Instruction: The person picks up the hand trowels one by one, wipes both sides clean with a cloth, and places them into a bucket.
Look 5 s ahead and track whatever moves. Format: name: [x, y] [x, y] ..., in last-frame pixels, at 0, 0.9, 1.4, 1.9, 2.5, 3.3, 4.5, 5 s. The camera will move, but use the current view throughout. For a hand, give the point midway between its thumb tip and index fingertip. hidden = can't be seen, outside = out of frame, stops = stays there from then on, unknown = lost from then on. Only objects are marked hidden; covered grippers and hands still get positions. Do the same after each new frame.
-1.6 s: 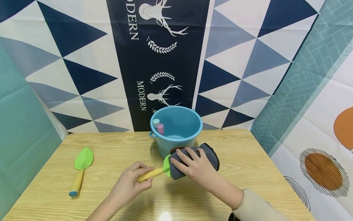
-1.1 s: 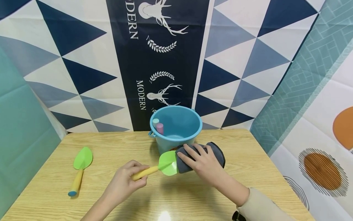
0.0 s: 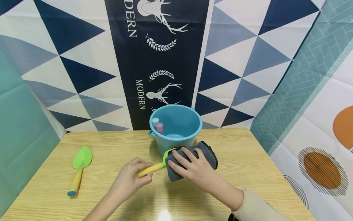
green trowel with yellow handle: [164, 164] [161, 162] [162, 163] [160, 164] [159, 163] [163, 159] [170, 159] [174, 161]
dark gray and yellow cloth: [192, 160] [193, 161] [192, 161] [204, 155] [202, 158] [197, 161] [194, 166] [188, 173]
left hand: [158, 170] [154, 168] [154, 169] [152, 170] [151, 170] [156, 167] [163, 167] [166, 169]
right hand: [179, 163] [180, 164] [179, 166] [193, 155] [201, 146] [201, 142] [196, 145] [193, 149]

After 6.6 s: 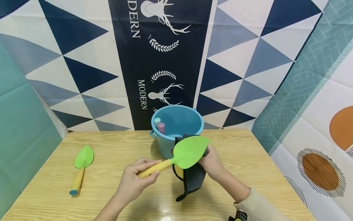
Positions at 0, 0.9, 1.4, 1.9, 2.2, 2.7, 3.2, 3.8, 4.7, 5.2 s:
green trowel with yellow handle: [174, 160] [171, 153] [167, 150] [165, 150] [165, 148] [166, 145] [166, 143] [166, 148] stops
dark gray and yellow cloth: hidden [186, 168] [188, 166] [192, 158] [189, 161] [184, 167] [181, 170] [197, 150] [187, 163] [187, 159]
left hand: [166, 168] [165, 162] [161, 160] [159, 160] [160, 159] [160, 156] [161, 155] stops

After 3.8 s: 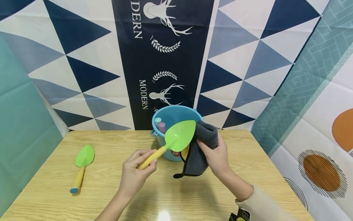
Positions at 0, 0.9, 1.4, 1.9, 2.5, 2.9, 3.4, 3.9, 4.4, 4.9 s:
green trowel with yellow handle: [167, 147] [168, 143] [169, 145] [171, 146] [172, 145] [173, 146] [174, 141] [166, 136] [165, 133] [166, 132]
dark gray and yellow cloth: [197, 149] [187, 162] [188, 158] [189, 157] [189, 158] [190, 158] [190, 159] [195, 157] [201, 157] [205, 159]
left hand: [162, 157] [163, 153] [164, 155] [165, 156] [165, 155] [166, 155] [166, 151] [159, 145] [158, 141] [160, 138]
right hand: [206, 134] [194, 143] [195, 141] [197, 138] [196, 140] [198, 140] [197, 142] [203, 141] [209, 142] [212, 143]

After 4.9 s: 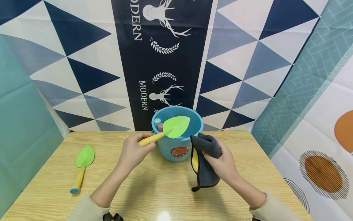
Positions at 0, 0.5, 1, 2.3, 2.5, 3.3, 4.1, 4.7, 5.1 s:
left hand: [159, 139] [160, 138] [161, 137] [165, 131] [166, 130] [172, 131] [176, 131] stops
right hand: [210, 144] [209, 146] [209, 148] [210, 150] [211, 150] [211, 150] [213, 150] [211, 151] [210, 152]

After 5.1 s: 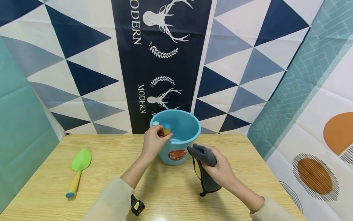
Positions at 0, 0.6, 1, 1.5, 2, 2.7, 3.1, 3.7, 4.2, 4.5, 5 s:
left hand: [176, 133] [176, 133] [176, 132] [176, 132] [176, 133] [176, 132] [174, 132] [156, 134] [134, 140] [119, 147] [97, 160]

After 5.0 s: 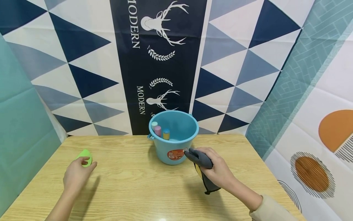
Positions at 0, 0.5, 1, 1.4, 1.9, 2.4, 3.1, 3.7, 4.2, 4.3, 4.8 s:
green trowel with yellow handle: [81, 168] [81, 168] [81, 168] [80, 172] [80, 172] [80, 171] [82, 170] [93, 165] [105, 164] [106, 164] [112, 167]
left hand: [98, 160] [86, 170] [86, 175] [84, 179] [82, 179] [81, 176] [83, 175] [93, 171] [103, 171] [104, 171] [110, 174]

